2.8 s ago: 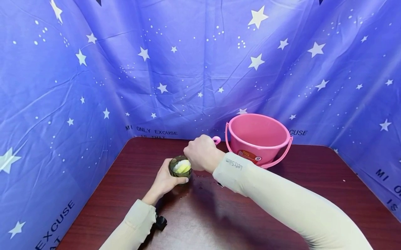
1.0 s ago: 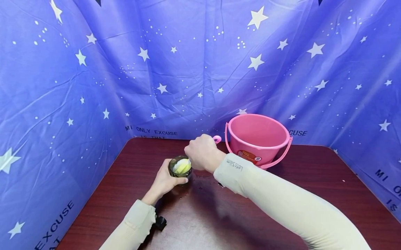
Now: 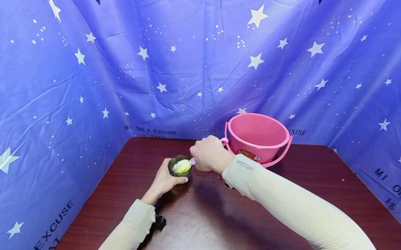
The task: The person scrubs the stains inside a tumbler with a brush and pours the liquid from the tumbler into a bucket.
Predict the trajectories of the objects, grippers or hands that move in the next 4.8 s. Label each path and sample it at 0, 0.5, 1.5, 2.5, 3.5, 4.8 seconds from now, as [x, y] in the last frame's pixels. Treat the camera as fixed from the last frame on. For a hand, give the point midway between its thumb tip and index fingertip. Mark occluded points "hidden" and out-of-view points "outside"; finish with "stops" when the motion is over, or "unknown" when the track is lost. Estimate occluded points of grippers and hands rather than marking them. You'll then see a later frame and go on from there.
yellow and white sponge brush with pink handle: [197, 159] [197, 157] [199, 155] [200, 154] [202, 153] [206, 152]
right hand: [205, 160] [206, 157] [208, 155] [210, 156] [212, 155] [216, 153]

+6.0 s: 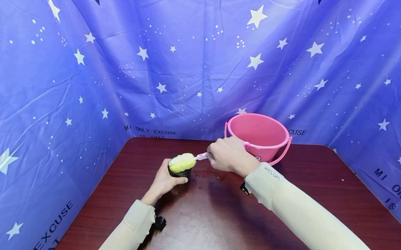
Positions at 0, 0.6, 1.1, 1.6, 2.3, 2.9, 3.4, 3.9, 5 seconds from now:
yellow and white sponge brush with pink handle: [207, 156] [207, 157] [207, 158] [207, 157] [209, 157] [211, 157] [213, 158] [214, 158] [215, 161]
right hand: [217, 157] [215, 158] [214, 159] [214, 159] [216, 159] [219, 159] [221, 159] [223, 160] [222, 163]

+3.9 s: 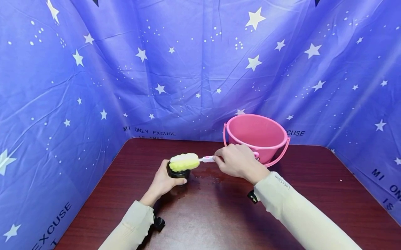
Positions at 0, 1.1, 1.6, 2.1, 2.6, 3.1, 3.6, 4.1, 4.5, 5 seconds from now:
yellow and white sponge brush with pink handle: [213, 159] [214, 162] [214, 162] [214, 163] [214, 165] [215, 166] [215, 167] [216, 167] [217, 167] [220, 167]
right hand: [222, 161] [221, 164] [221, 164] [221, 166] [220, 167] [221, 168] [221, 170] [222, 170] [224, 170] [227, 169]

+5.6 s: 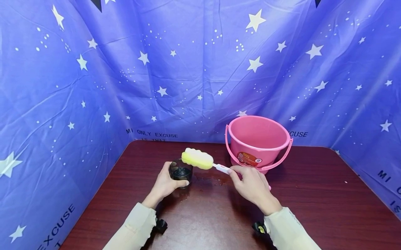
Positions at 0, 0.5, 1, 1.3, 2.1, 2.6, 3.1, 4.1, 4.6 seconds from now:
yellow and white sponge brush with pink handle: [226, 170] [228, 171] [230, 172] [232, 173] [236, 178] [236, 179] [238, 180] [239, 182] [240, 183]
right hand: [234, 174] [236, 175] [238, 175] [240, 176] [245, 181] [245, 182] [246, 183] [248, 186] [249, 186]

